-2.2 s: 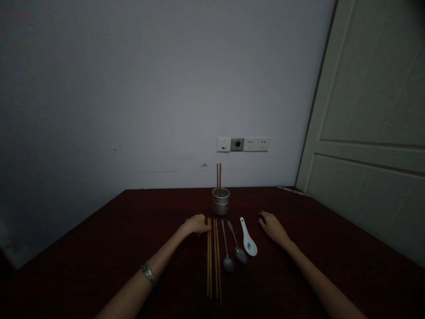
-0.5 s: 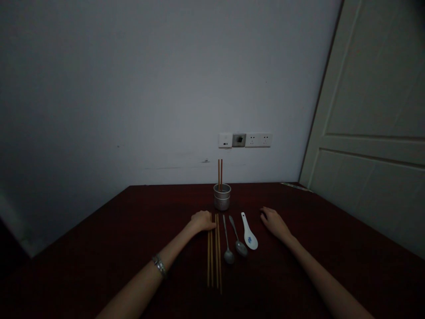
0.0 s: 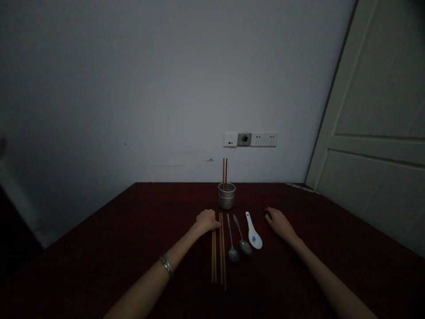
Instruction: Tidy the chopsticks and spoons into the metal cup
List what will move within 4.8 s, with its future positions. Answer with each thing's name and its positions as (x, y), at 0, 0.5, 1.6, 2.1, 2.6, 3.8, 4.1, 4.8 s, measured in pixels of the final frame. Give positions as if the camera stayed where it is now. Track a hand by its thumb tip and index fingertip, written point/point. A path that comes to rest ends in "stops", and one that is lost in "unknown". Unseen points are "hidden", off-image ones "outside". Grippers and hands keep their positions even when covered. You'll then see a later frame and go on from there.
pair of wooden chopsticks: (214, 247) (211, 243) (218, 205) (217, 205) (214, 204) (221, 207) (221, 207) (214, 202)
left hand: (219, 225)/(214, 222) (219, 219)/(214, 219) (223, 183)/(219, 185) (222, 176)/(223, 179) (221, 179)/(224, 182) (227, 183)/(232, 182) (227, 183)/(231, 185) (220, 178)/(222, 182)
right hand: (267, 215)/(264, 210) (267, 212)/(265, 207) (216, 197)/(210, 198) (215, 203)/(210, 202) (231, 179)/(226, 176) (226, 173)/(221, 169) (225, 172)/(221, 170) (226, 193)/(221, 192)

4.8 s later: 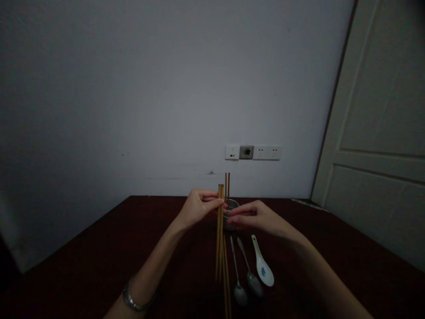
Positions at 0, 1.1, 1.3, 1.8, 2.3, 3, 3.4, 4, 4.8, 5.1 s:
pair of wooden chopsticks: hidden (205, 215) (224, 180) (228, 181) (228, 190) (226, 193) (225, 194) (233, 195) stops
pair of wooden chopsticks: (226, 278) (226, 278) (226, 278) (226, 278) (226, 278) (226, 278) (226, 278) (226, 278) (226, 278) (230, 291)
left hand: (226, 201)/(228, 206) (216, 192)/(216, 183) (205, 187)/(207, 185) (203, 191)/(205, 193) (205, 192)/(207, 195) (206, 196)/(209, 198) (207, 197)/(208, 198) (209, 207)/(208, 210) (226, 244)/(219, 252) (229, 250)/(222, 253)
right hand: (233, 220)/(226, 217) (223, 211)/(220, 213) (233, 178)/(232, 181) (230, 180)/(231, 181) (229, 190)/(230, 192) (227, 195)/(227, 197) (227, 197)/(228, 200) (244, 198)/(243, 202) (265, 231)/(262, 225) (266, 232)/(262, 225)

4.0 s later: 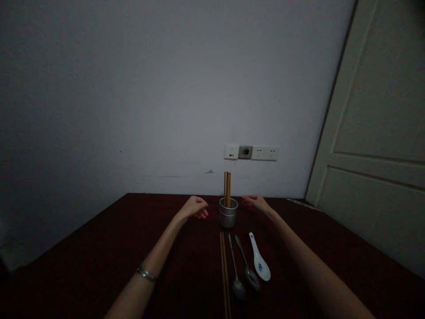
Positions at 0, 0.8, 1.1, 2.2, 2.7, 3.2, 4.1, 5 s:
pair of wooden chopsticks: (224, 275) (224, 275) (225, 281) (224, 271) (224, 228) (223, 227) (238, 232) (240, 239)
left hand: (210, 205)/(208, 208) (226, 241)/(219, 248) (229, 246)/(222, 250) (227, 234)/(222, 236) (225, 196)/(221, 202) (226, 199)/(221, 203) (241, 204)/(238, 195) (247, 213)/(249, 208)
right hand: (243, 197)/(242, 201) (262, 228)/(260, 223) (263, 229)/(260, 223) (263, 230)/(260, 224) (263, 230)/(259, 224) (254, 209)/(248, 203) (235, 232)/(227, 227) (254, 199)/(246, 188)

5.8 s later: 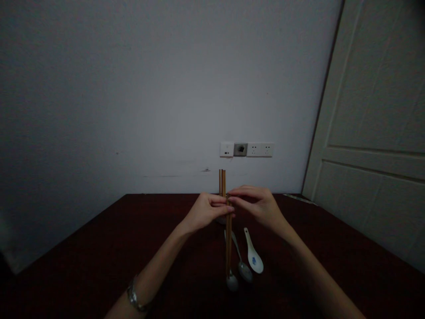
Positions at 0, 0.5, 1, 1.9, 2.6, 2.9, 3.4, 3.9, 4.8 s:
pair of wooden chopsticks: (228, 235) (228, 235) (222, 231) (221, 233) (230, 190) (231, 171) (229, 186) (228, 190) (228, 190)
left hand: (235, 209)/(237, 209) (234, 210)/(237, 210) (228, 206)/(233, 204) (228, 205)/(229, 205) (203, 190)/(206, 193) (191, 203)/(192, 206) (189, 209)/(191, 212) stops
right hand: (233, 199)/(228, 196) (233, 200)/(227, 197) (233, 199)/(229, 195) (219, 227)/(217, 228) (228, 183)/(228, 186) (228, 165)/(230, 167) (227, 183)/(228, 184) (225, 189)/(226, 191) (226, 192)/(226, 192)

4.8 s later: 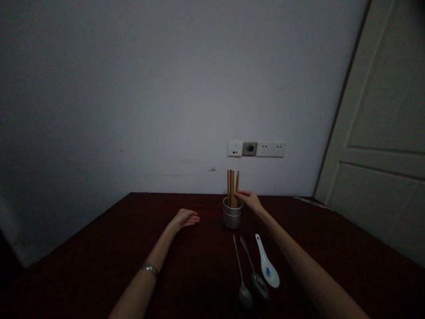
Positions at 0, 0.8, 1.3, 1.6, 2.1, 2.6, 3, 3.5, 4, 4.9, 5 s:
slim round-bowled metal spoon: (241, 276) (241, 276) (241, 276) (241, 276) (241, 276) (241, 276) (242, 273) (242, 272) (240, 231) (229, 204) (230, 206)
left hand: (195, 213)/(197, 214) (198, 213)/(197, 215) (198, 213)/(197, 215) (198, 213)/(197, 215) (197, 214)/(199, 216) (231, 255)/(234, 247) (241, 269)/(244, 267) (243, 271)/(242, 270) (244, 237)/(247, 236) (232, 200)/(232, 199) (233, 202)/(234, 201)
right hand: (235, 194)/(235, 194) (258, 205)/(257, 206) (247, 192)/(246, 191) (258, 204)/(257, 204) (269, 217)/(266, 218) (270, 218)/(266, 220) (271, 219)/(267, 220) (270, 218)/(266, 220) (270, 219)/(266, 221) (265, 213)/(261, 212) (257, 203)/(253, 203)

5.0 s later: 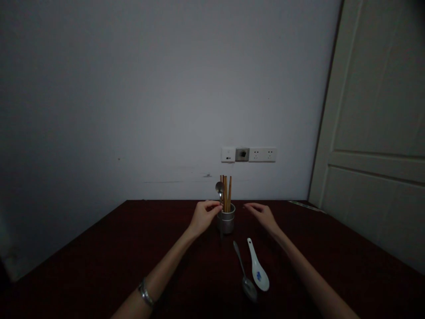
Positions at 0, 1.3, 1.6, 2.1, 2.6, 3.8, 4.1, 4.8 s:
slim round-bowled metal spoon: (220, 210) (230, 193) (227, 178) (222, 195) (220, 196) stops
left hand: (222, 206)/(224, 205) (218, 202)/(218, 199) (223, 209)/(215, 195) (228, 214)/(222, 200) stops
right hand: (247, 207)/(245, 207) (229, 189)/(229, 192) (228, 170)/(227, 173) (223, 188)/(222, 191) (220, 197)/(220, 199) (218, 201)/(219, 202) (220, 202)/(220, 203) (245, 212)/(245, 212)

